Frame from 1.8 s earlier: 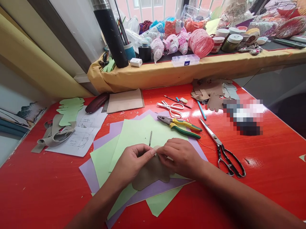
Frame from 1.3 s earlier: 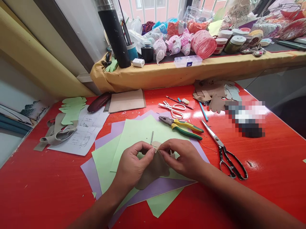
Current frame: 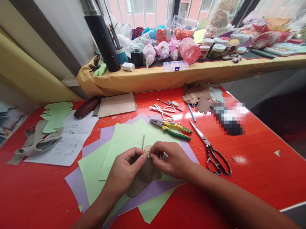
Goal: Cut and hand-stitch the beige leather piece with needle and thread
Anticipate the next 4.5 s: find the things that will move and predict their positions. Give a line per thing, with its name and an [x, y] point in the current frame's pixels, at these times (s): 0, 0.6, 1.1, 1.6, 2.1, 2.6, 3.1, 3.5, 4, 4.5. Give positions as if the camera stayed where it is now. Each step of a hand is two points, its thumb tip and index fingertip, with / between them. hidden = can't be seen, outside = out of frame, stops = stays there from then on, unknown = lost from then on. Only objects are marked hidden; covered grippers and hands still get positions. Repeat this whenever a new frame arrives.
beige scalloped leather piece: [145, 174] [147, 172] [147, 176] [146, 176] [140, 169] [123, 157] stops
large black-handled tailor scissors: [209, 147] [209, 147] [210, 148] [211, 148] [213, 144] [147, 150] [148, 152] [148, 152] [147, 152] [146, 155]
left hand: [149, 153]/[148, 157] [149, 152]/[146, 159] [150, 156]/[147, 159] [148, 155]/[145, 160] [138, 150]/[139, 156] [118, 140]/[120, 144] [118, 135]/[120, 137] [117, 135]/[120, 137] [118, 136]/[120, 137] [114, 135]/[117, 137]
right hand: [153, 156]/[151, 159] [163, 145]/[163, 148] [216, 163]/[213, 155] [216, 163]/[213, 156] [222, 162]/[208, 140] [146, 170]/[142, 144] [155, 168]/[143, 148] [156, 167]/[143, 147] [155, 166]/[143, 148] [148, 173]/[140, 151]

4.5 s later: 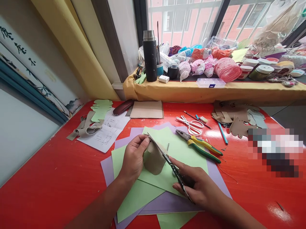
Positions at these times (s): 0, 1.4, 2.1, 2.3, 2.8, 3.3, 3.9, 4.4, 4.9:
beige scalloped leather piece: [153, 158] [153, 158] [153, 158] [153, 158] [153, 155] [152, 157] [167, 157] [169, 181] [169, 185]
large black-handled tailor scissors: [171, 164] [172, 162] [173, 163] [173, 163] [177, 158] [172, 162] [196, 149] [237, 164] [239, 167]
left hand: [150, 137]/[149, 139] [150, 138]/[150, 140] [149, 138]/[151, 142] [150, 138]/[150, 142] [150, 137]/[151, 140] [150, 137]/[151, 140] [153, 142]/[152, 147] [168, 156]/[164, 162] [173, 159]/[168, 165]
right hand: [173, 183]/[165, 158] [179, 178]/[170, 155] [182, 175]/[170, 156] [183, 174]/[170, 155] [178, 175]/[173, 151] [178, 178]/[169, 157] [192, 155]/[192, 137] [238, 173]/[234, 156] [241, 175]/[233, 166]

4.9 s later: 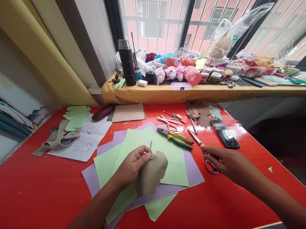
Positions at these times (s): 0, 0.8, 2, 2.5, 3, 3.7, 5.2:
beige scalloped leather piece: [152, 173] [151, 174] [155, 174] [154, 176] [157, 179] [157, 183] [159, 180]
left hand: [153, 151]/[150, 158] [153, 159]/[153, 159] [157, 159]/[154, 162] [156, 161]/[154, 163] [154, 165]/[154, 167] [153, 165]/[153, 166] [156, 160]/[157, 162]
right hand: [204, 154]/[200, 149] [158, 160]/[158, 160] [159, 160]/[159, 163] [158, 163]/[158, 165] [160, 166]/[162, 170] [162, 165]/[164, 169] [163, 161]/[165, 165]

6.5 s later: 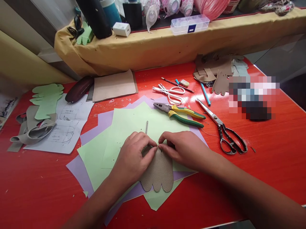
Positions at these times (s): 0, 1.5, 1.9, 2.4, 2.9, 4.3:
right hand: [161, 146]/[161, 144] [162, 149]/[161, 149] [162, 149]/[161, 149] [163, 150]/[160, 149] [162, 149]/[160, 147] [164, 153]/[162, 150]

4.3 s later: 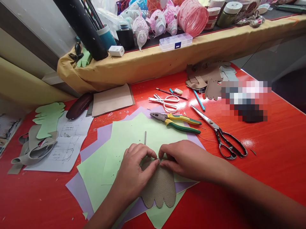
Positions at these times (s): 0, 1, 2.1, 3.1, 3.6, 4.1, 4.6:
right hand: [164, 163]/[162, 160] [164, 164]/[159, 159] [160, 155]/[157, 155] [161, 155]/[157, 155] [162, 158]/[163, 158] stops

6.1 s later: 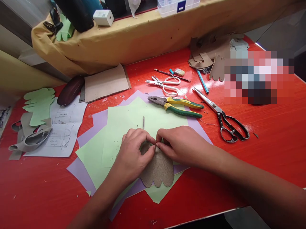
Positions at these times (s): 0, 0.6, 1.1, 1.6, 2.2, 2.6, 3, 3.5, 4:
left hand: [153, 144]/[155, 146] [147, 146]/[152, 149] [149, 148]/[155, 151] [151, 149]/[156, 151] [151, 150]/[157, 149] [152, 151]/[158, 150] [152, 152]/[158, 151] [153, 152]/[157, 152] [155, 151]/[158, 152]

